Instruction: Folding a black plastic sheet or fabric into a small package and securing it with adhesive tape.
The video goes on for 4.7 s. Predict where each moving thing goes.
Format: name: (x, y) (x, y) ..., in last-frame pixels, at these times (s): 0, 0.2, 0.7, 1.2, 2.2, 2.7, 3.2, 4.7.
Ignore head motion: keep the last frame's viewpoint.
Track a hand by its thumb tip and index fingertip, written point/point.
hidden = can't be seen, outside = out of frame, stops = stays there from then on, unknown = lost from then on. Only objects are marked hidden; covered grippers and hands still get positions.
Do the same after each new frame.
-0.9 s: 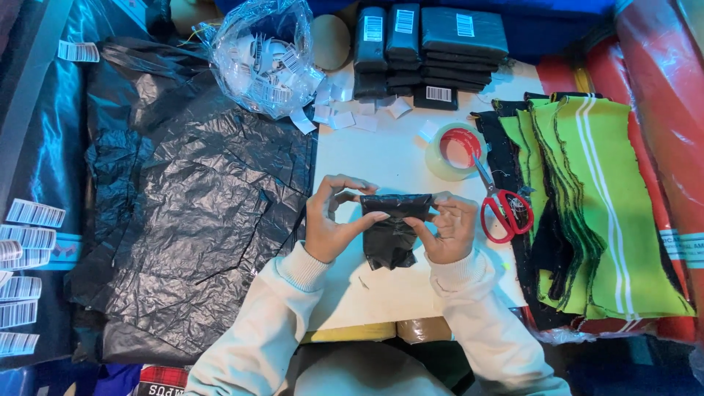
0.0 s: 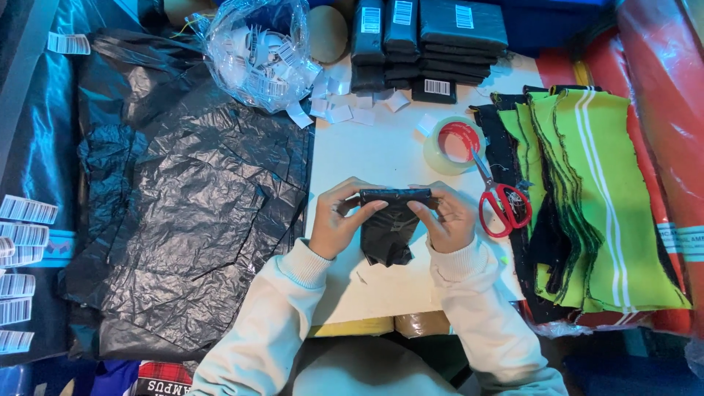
black plastic-wrapped package: (392, 220) (389, 220) (390, 219) (399, 198) (379, 206) (376, 209) (408, 198) (385, 236)
left hand: (385, 201)/(384, 189) (379, 197)/(380, 188) (379, 189)/(379, 188) (381, 234)/(380, 248) (377, 228)/(372, 243) (361, 204)/(361, 203) (342, 211)/(352, 225) (372, 191)/(373, 212)
right hand: (415, 202)/(421, 191) (435, 187)/(426, 204) (441, 177)/(431, 188) (406, 204)/(404, 201) (390, 228)/(386, 249) (408, 236)/(393, 231) (450, 176)/(452, 169) (389, 197)/(397, 214)

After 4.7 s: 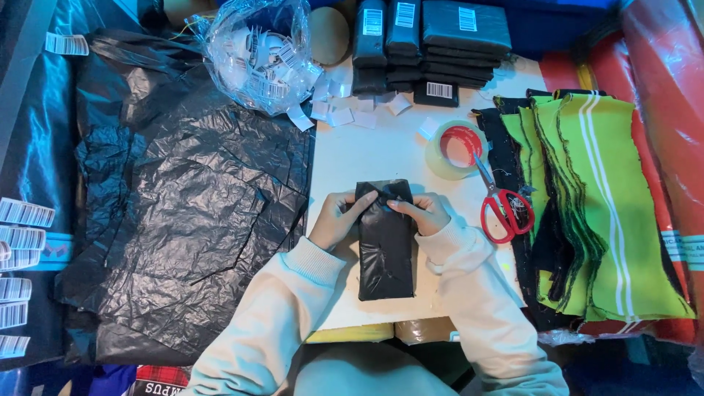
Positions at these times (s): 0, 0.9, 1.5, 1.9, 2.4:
left hand: (372, 194)/(373, 216) (373, 199)/(368, 186) (405, 275)/(401, 220) (408, 247)/(397, 207) (406, 239)/(399, 217)
right hand: (390, 200)/(397, 217) (396, 197)/(401, 202) (400, 188)/(411, 192) (411, 188)/(418, 174) (387, 190)/(391, 185)

